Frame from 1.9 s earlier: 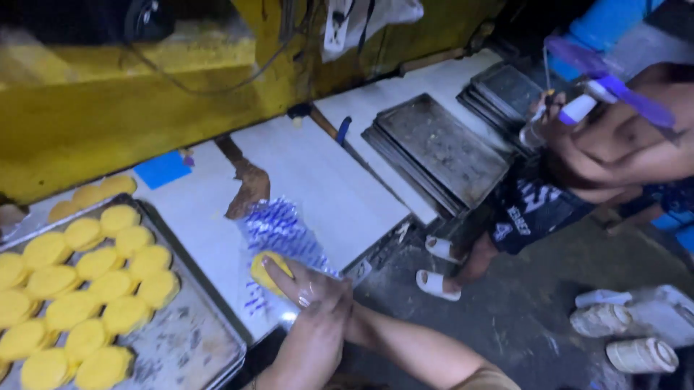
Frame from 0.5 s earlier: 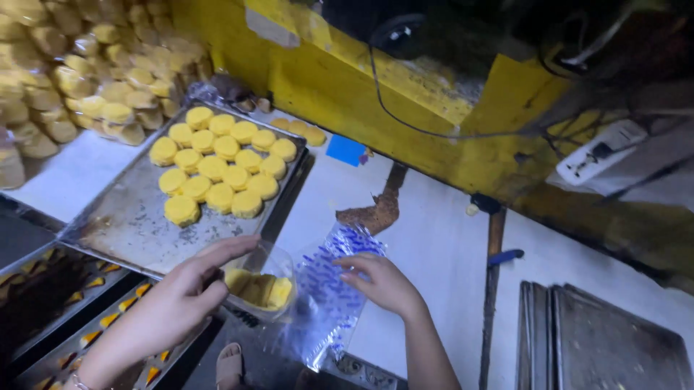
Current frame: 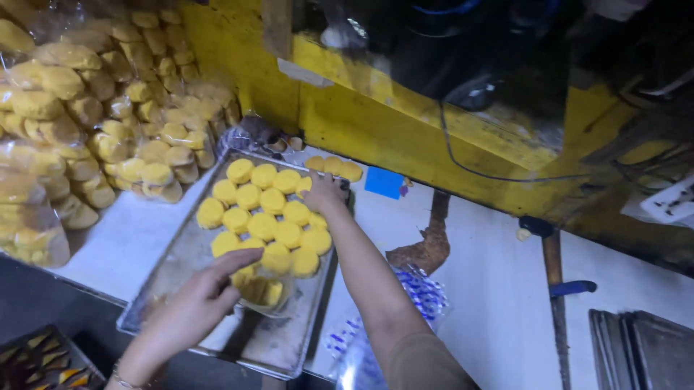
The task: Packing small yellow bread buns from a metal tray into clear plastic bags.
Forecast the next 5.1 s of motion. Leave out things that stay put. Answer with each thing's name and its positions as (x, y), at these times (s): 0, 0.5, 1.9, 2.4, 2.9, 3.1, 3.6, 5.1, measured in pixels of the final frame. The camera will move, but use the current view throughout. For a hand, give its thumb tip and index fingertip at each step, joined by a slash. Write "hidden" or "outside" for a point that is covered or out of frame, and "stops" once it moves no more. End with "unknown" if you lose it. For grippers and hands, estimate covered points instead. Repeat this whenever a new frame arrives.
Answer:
clear plastic bag: (264, 288) (249, 293) (170, 257) (136, 190) hidden hidden hidden (125, 205)
clear plastic bag: hidden hidden hidden hidden (369, 361) (368, 357) (361, 377) (157, 288)
stack of yellow buns: (260, 289) (252, 299) (179, 270) hidden hidden hidden hidden hidden
stack of yellow buns: (309, 187) (300, 176) (130, 237) hidden hidden hidden hidden hidden
left hand: (234, 294)/(263, 256) (224, 306)/(267, 274) (154, 242)/(173, 233) (120, 195)/(120, 194) (317, 342)/(341, 319) (368, 361)/(359, 319) (363, 360)/(376, 369) (145, 254)/(162, 253)
right hand: (301, 193)/(309, 172) (306, 183)/(316, 172) (214, 272)/(200, 263) (340, 349)/(342, 347) (370, 347)/(383, 340) (395, 328)/(398, 330) (365, 368)/(389, 358) (236, 285)/(253, 270)

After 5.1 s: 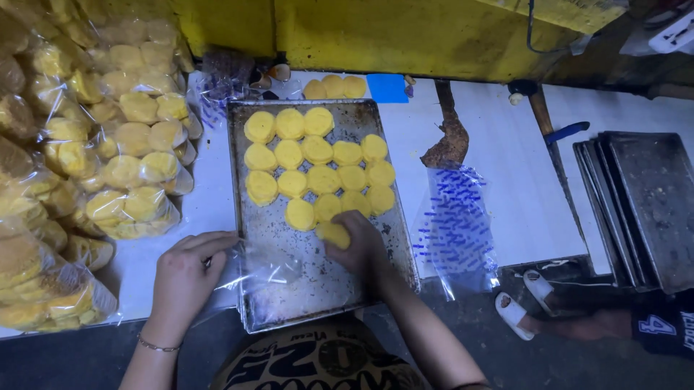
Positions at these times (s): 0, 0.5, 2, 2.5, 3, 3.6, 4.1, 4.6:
clear plastic bag: (258, 276) (279, 294) (271, 285) (262, 286) (292, 306) (333, 333) (300, 298) (286, 294)
round yellow bun: (334, 234) (320, 266) (320, 266) (320, 266) (320, 266) (324, 265) (297, 278) (296, 283)
stack of yellow buns: (373, 147) (372, 147) (350, 168) (376, 238) (378, 237) (324, 261) (295, 273) (295, 284)
left hand: (221, 252)/(238, 243) (247, 275)/(266, 268) (243, 253)/(258, 248) (228, 260)/(244, 252) (247, 292)/(268, 282) (303, 334)/(321, 310) (282, 294)/(301, 252) (250, 295)/(284, 250)
right hand: (329, 240)/(334, 219) (371, 156)/(380, 139) (359, 181)/(376, 164) (378, 255)/(390, 226) (365, 251)/(379, 224) (325, 287)/(316, 257) (313, 282)/(292, 285) (291, 282)/(275, 275)

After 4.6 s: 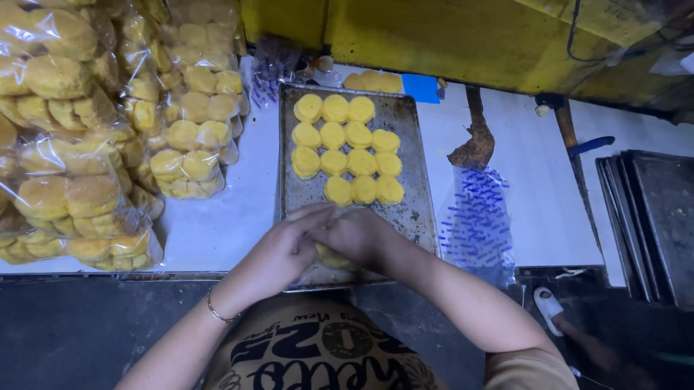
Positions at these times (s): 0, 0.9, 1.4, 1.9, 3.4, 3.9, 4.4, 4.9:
clear plastic bag: (334, 255) (355, 245) (311, 235) (182, 203) stops
clear plastic bag: hidden hidden hidden hidden (448, 248) (314, 271) (307, 277) (328, 276)
round yellow bun: (332, 256) (354, 249) hidden hidden hidden hidden hidden hidden
stack of yellow buns: (334, 253) (361, 251) hidden hidden hidden hidden hidden hidden
cluster of yellow buns: (351, 191) (375, 149) (309, 231) hidden hidden hidden hidden hidden
round yellow bun: hidden hidden hidden hidden (316, 168) (300, 159) (320, 219) (320, 219)
stack of yellow buns: hidden hidden hidden (386, 192) (386, 192) (386, 192) (385, 189) (395, 150)
left hand: (306, 248)/(336, 213) (331, 256)/(338, 212) (287, 229)/(297, 220) (176, 205)/(175, 197) (450, 261)/(456, 262) (275, 274)/(294, 261) (264, 264)/(287, 258) (296, 266)/(316, 254)
right hand: (330, 252)/(315, 244) (371, 182)/(380, 123) (320, 236)/(321, 218) (358, 253)/(352, 248) (440, 213)/(436, 219) (284, 171)/(303, 148) (365, 201)/(377, 186) (389, 164)/(392, 143)

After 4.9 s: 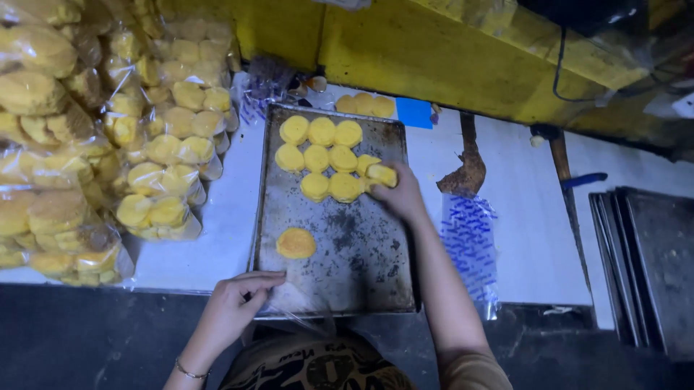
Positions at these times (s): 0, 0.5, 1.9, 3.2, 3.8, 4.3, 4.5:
clear plastic bag: (298, 303) (312, 324) (272, 321) (323, 268) (312, 254) (203, 256) (158, 248)
round yellow bun: (295, 244) (295, 244) (295, 244) (320, 268) hidden hidden hidden
stack of yellow buns: (381, 175) (389, 195) (329, 179) (325, 267) (316, 267) hidden hidden
cluster of yellow buns: (308, 131) (308, 131) (308, 131) (295, 128) (303, 244) (195, 249) (152, 244)
left hand: (266, 291)/(287, 279) (270, 322)/(289, 306) (240, 303)/(270, 299) (296, 287)/(317, 243) (291, 254)/(296, 211) (161, 284)/(154, 272) (186, 278)/(179, 265)
right hand: (373, 190)/(377, 168) (381, 218)/(381, 197) (308, 201)/(329, 166) (274, 159)/(284, 125) (320, 257)/(299, 232) (195, 236)/(203, 233) (160, 233)/(163, 227)

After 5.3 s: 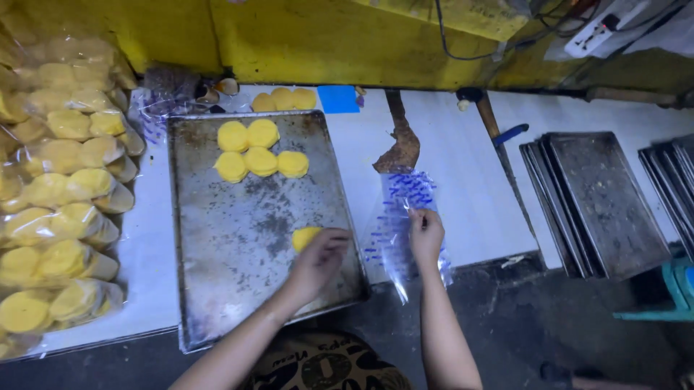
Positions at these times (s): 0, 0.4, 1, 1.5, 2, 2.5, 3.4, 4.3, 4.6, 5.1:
clear plastic bag: (399, 238) (395, 254) (244, 289) (222, 313) (237, 312) (273, 311) (216, 273) (196, 246) (210, 250) (178, 245)
round yellow bun: (231, 166) (231, 166) (231, 166) (224, 215) (228, 222) (228, 222) (230, 265) hidden hidden hidden
stack of yellow buns: (293, 164) (293, 164) (293, 164) (293, 164) (288, 156) (261, 143) (236, 263) hidden hidden hidden
pair of yellow buns: (247, 135) (247, 135) (247, 135) (247, 135) (247, 135) (247, 135) (247, 135) (179, 232) (204, 207) (155, 242)
left hand: (338, 250)/(343, 229) (375, 218)/(384, 219) (182, 307)/(193, 285) (158, 311)/(182, 299) (183, 309)/(212, 293) (222, 322)/(246, 301) (199, 259)/(212, 221) (178, 232)/(194, 185) (173, 241)/(187, 226) (143, 222)/(165, 222)
right hand: (412, 208)/(413, 213) (379, 228)/(408, 201) (221, 228)/(224, 220) (221, 221)/(229, 204) (289, 168)/(287, 147) (248, 166)/(266, 125) (236, 268)/(232, 263) (202, 250)/(189, 230) (218, 226)/(223, 195) (193, 234)/(193, 215)

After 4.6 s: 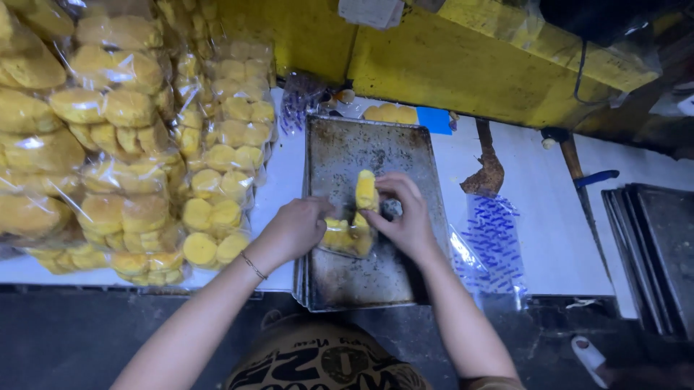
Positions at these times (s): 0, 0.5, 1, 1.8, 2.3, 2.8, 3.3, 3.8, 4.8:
metal baking tray: (374, 208) (374, 208) (374, 208) (397, 209) (687, 305) (674, 265) stops
clear plastic bag: (347, 233) (329, 223) (274, 49) hidden hidden hidden hidden hidden hidden
clear plastic bag: (466, 255) (466, 255) (466, 255) (466, 255) (464, 273) (476, 274) (488, 282) (351, 315) (278, 326)
pair of yellow buns: (365, 195) (325, 215) hidden hidden hidden hidden hidden hidden hidden
left hand: (323, 219)/(328, 210) (309, 199)/(320, 202) (261, 24)/(262, 31) (333, 70)/(339, 42) (507, 275)/(503, 262) (499, 236)/(497, 242) (537, 317)/(515, 251) (340, 325)/(348, 321) (239, 340)/(253, 329)
right hand: (361, 213)/(371, 189) (343, 216)/(341, 201) unknown

